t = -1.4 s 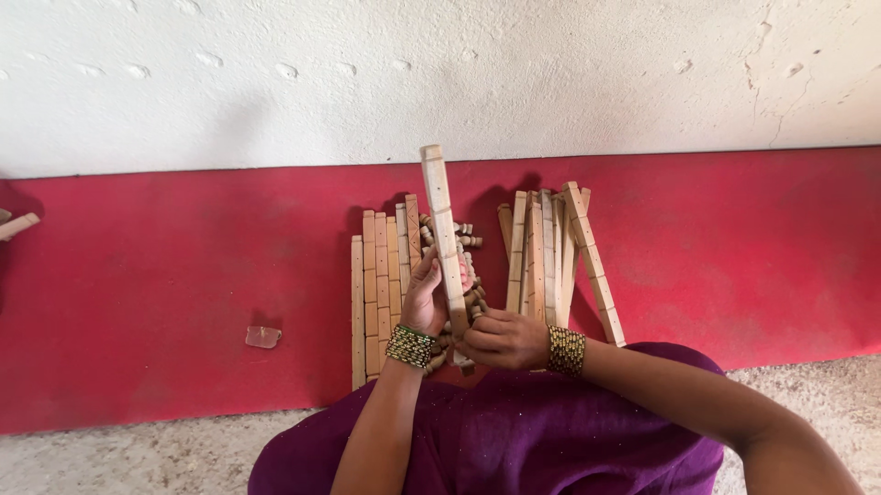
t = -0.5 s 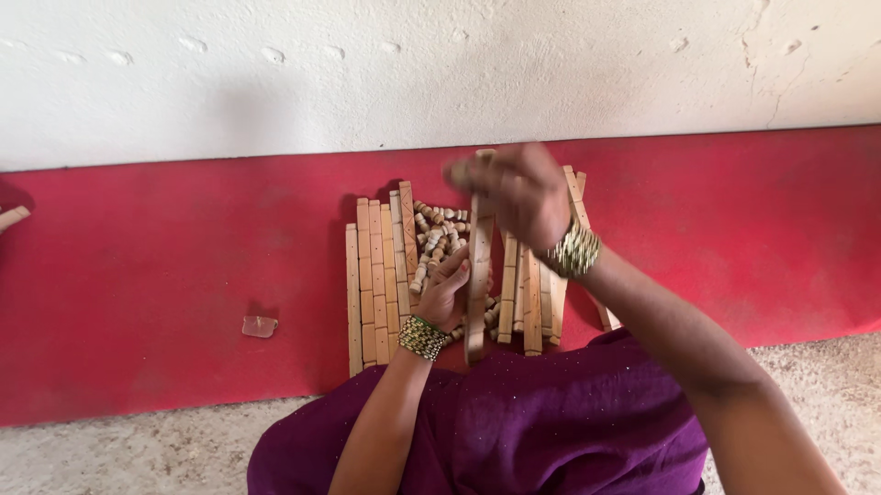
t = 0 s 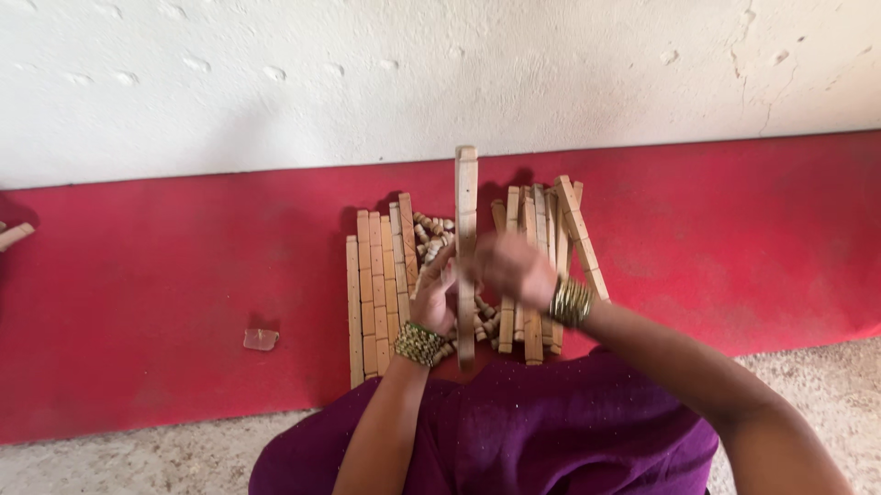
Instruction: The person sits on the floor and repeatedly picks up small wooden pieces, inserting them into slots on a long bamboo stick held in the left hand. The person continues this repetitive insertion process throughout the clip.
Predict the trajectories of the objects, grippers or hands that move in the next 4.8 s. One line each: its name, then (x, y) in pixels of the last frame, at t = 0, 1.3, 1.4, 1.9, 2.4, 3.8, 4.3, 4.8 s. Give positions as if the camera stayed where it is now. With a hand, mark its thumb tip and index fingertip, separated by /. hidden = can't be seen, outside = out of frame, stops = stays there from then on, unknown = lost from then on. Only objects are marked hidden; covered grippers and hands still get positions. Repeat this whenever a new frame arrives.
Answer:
long grooved wooden stick: (465, 256) (448, 249) (456, 256) (451, 253) (444, 254) (444, 268) (458, 271) (448, 267)
small folded sandpaper piece: (465, 258) (441, 220) (436, 179) (453, 246) (453, 331) (452, 312) (446, 169) (445, 233)
left hand: (454, 265)/(464, 237) (442, 254)/(454, 242) (444, 257)/(460, 244) (443, 255)/(454, 238) (437, 254)/(451, 239) (425, 242)/(444, 230) (446, 252)/(459, 243) (441, 254)/(453, 242)
right hand: (461, 260)/(465, 259) (446, 214)/(446, 215) (447, 183)/(446, 179) (449, 250)/(448, 253) (451, 311)/(455, 313) (460, 312)/(454, 308) (450, 173)/(453, 178) (449, 232)/(443, 235)

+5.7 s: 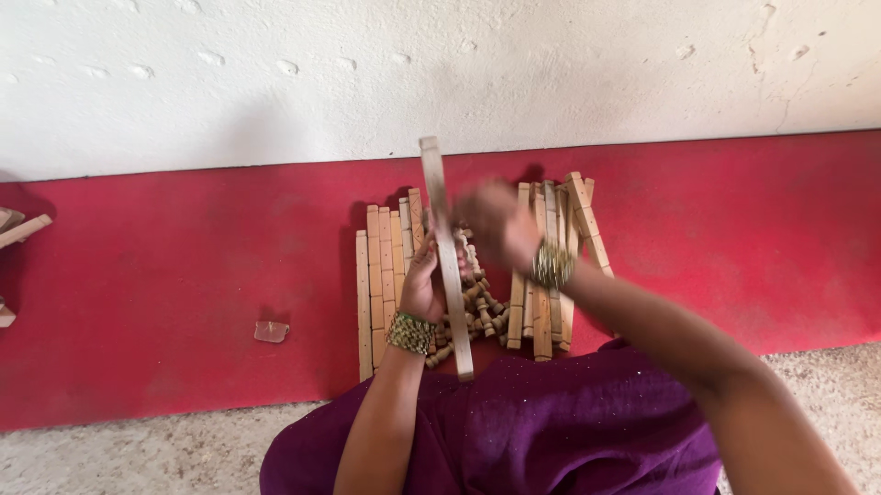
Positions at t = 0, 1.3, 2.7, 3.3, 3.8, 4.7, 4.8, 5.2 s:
long grooved wooden stick: (447, 258) (446, 259) (454, 246) (444, 241) (440, 245) (455, 252) (454, 255) (444, 251)
small folded sandpaper piece: (442, 216) (446, 297) (461, 283) (458, 324) (456, 330) (455, 257) (447, 207) (464, 353)
right hand: (474, 217)/(460, 226) (463, 279)/(447, 282) (482, 282)/(474, 281) (470, 319)/(470, 319) (463, 323)/(452, 318) (473, 256)/(449, 257) (476, 202)/(450, 202) (469, 346)/(461, 345)

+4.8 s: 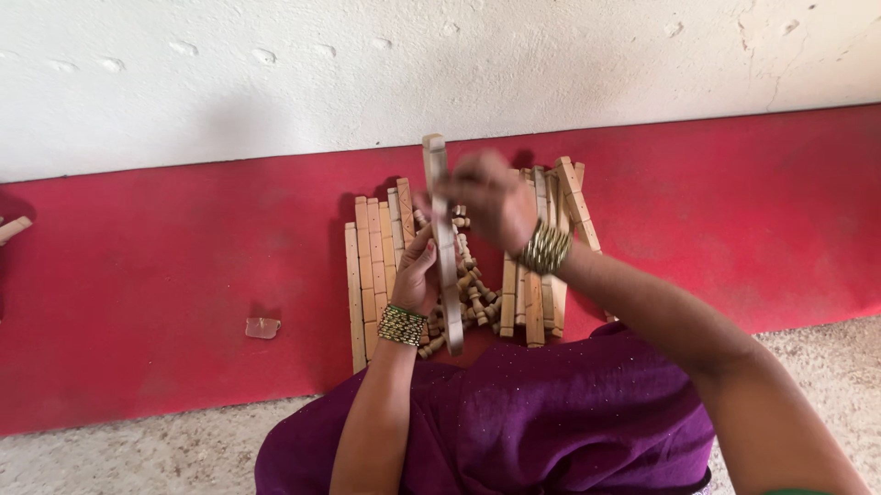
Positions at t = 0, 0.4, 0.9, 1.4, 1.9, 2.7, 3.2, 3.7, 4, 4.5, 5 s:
long grooved wooden stick: (445, 245) (434, 241) (445, 256) (427, 244) (432, 240) (434, 238) (438, 238) (460, 213) (438, 189) (423, 184) (460, 218)
small folded sandpaper piece: (435, 197) (457, 342) (440, 252) (431, 308) (431, 252) (453, 316) (449, 270) (451, 183) (450, 258) (452, 307) (452, 181)
left hand: (437, 243)/(446, 218) (423, 230)/(428, 202) (433, 232)/(441, 218) (416, 226)/(426, 206) (416, 229)/(423, 208) (424, 234)/(433, 208) (429, 230)/(436, 212) (446, 211)/(458, 203) (429, 199)/(439, 177) (414, 192)/(423, 168) (446, 214)/(459, 202)
right hand: (464, 191)/(438, 191) (462, 335)/(454, 334) (463, 240)/(440, 248) (441, 287)/(429, 291) (437, 251)/(436, 260) (462, 297)/(453, 299) (448, 261)/(440, 264) (458, 193)/(458, 185) (455, 245)/(445, 247) (453, 284)/(448, 289) (468, 181)/(467, 183)

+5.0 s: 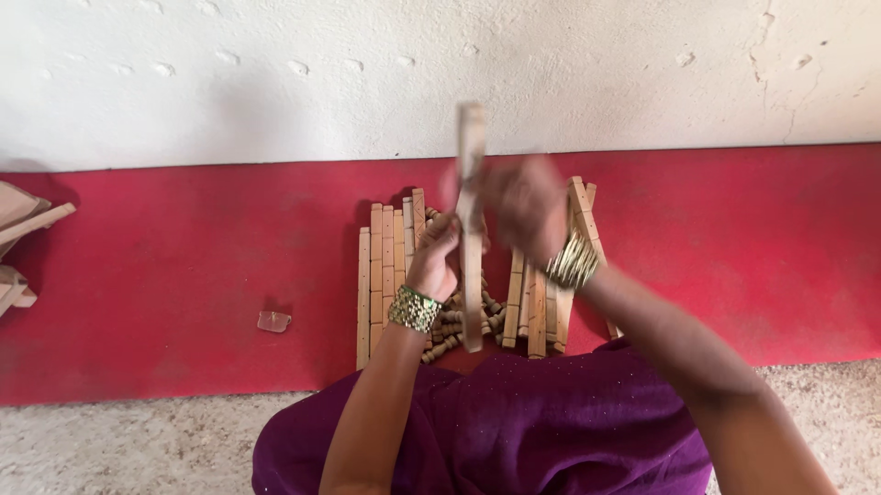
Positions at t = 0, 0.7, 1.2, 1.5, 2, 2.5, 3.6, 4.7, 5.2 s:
long grooved wooden stick: (471, 228) (463, 243) (457, 244) (472, 254) (450, 240) (463, 247) (471, 251) (456, 247) (449, 246)
small folded sandpaper piece: (464, 191) (459, 247) (461, 286) (458, 201) (466, 348) (459, 270) (467, 207) (466, 345) (459, 284)
left hand: (457, 223)/(470, 213) (446, 242)/(459, 219) (443, 231)/(459, 218) (459, 241)/(475, 231) (440, 232)/(453, 215) (452, 235)/(468, 220) (459, 249)/(473, 229) (444, 242)/(455, 220) (440, 239)/(448, 224)
right hand: (480, 193)/(479, 194) (472, 252)/(464, 256) (478, 281)/(465, 279) (475, 200)/(478, 187) (464, 327)/(464, 328) (456, 266)/(459, 265) (480, 219)/(475, 212) (472, 324)/(464, 329) (471, 289)/(471, 290)

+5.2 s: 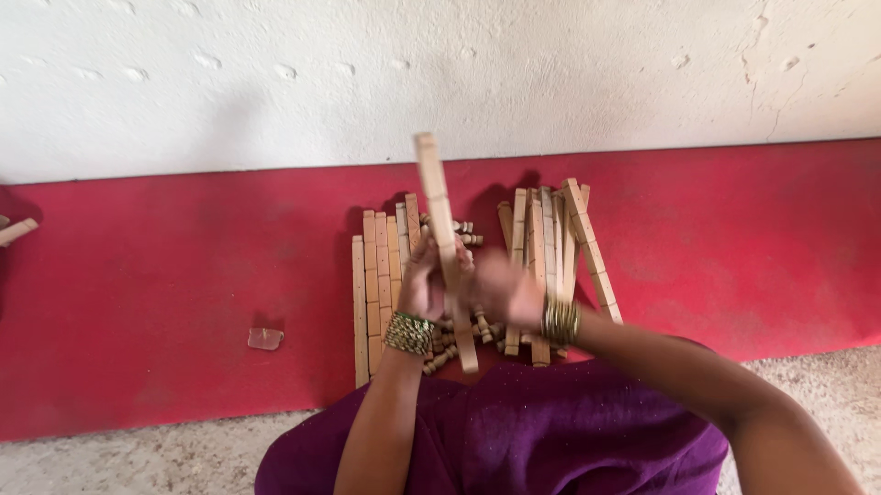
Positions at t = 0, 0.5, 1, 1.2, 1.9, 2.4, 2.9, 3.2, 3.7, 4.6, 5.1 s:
long grooved wooden stick: (446, 253) (447, 273) (467, 265) (453, 258) (452, 260) (474, 264) (453, 255) (457, 261) (467, 263) (439, 258) (456, 272)
small folded sandpaper piece: (456, 290) (462, 300) (454, 172) (460, 305) (454, 275) (459, 171) (452, 254) (456, 265) (454, 185) (450, 339) (456, 290)
left hand: (436, 245)/(444, 230) (436, 237)/(438, 223) (457, 250)/(470, 235) (444, 246)/(455, 231) (445, 247)/(455, 234) (462, 257)/(474, 246) (447, 255)/(457, 241) (445, 258)/(461, 240) (454, 261)/(469, 242) (430, 249)/(437, 231) (443, 248)/(459, 233)
right hand: (469, 295)/(469, 296) (475, 294)/(466, 297) (462, 174)/(459, 172) (456, 305)/(453, 308) (463, 266)/(457, 267) (478, 185)/(476, 187) (462, 245)/(461, 250) (463, 269)/(463, 271) (470, 204)/(465, 202) (456, 323)/(451, 324) (461, 265)/(454, 265)

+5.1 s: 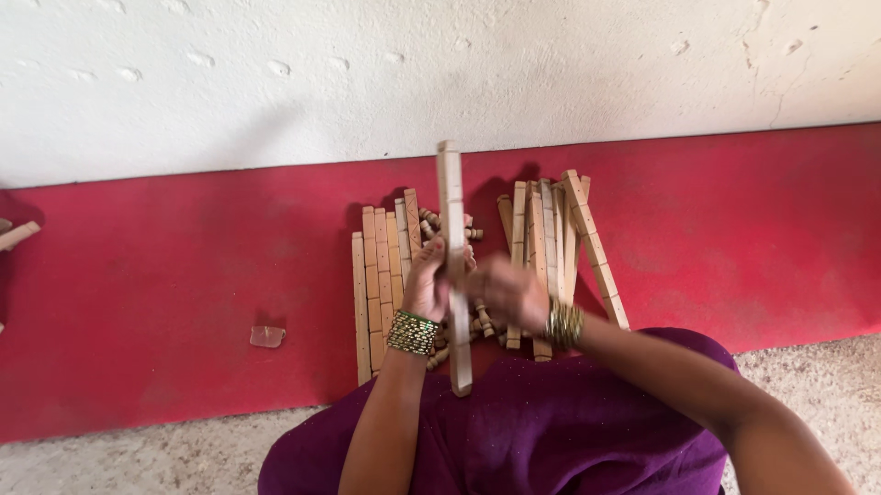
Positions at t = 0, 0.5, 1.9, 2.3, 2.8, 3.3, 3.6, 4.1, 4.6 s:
long grooved wooden stick: (456, 267) (447, 260) (447, 254) (459, 255) (470, 261) (453, 243) (459, 242) (465, 252) (456, 263)
small folded sandpaper piece: (456, 285) (448, 334) (458, 324) (452, 232) (450, 180) (453, 245) (450, 226) (441, 168) (469, 295)
left hand: (442, 243)/(458, 228) (437, 242)/(452, 222) (434, 244)/(446, 225) (443, 247)/(457, 230) (456, 256)/(470, 236) (437, 238)/(448, 217) (442, 236)/(452, 217) (451, 246)/(461, 227) (440, 233)/(446, 216)
right hand: (460, 260)/(453, 259) (452, 321)/(447, 326) (469, 307)/(462, 310) (470, 232)/(462, 238) (466, 198)/(466, 189) (471, 240)/(455, 245) (471, 225)/(456, 226) (446, 188)/(452, 178) (483, 286)/(472, 285)

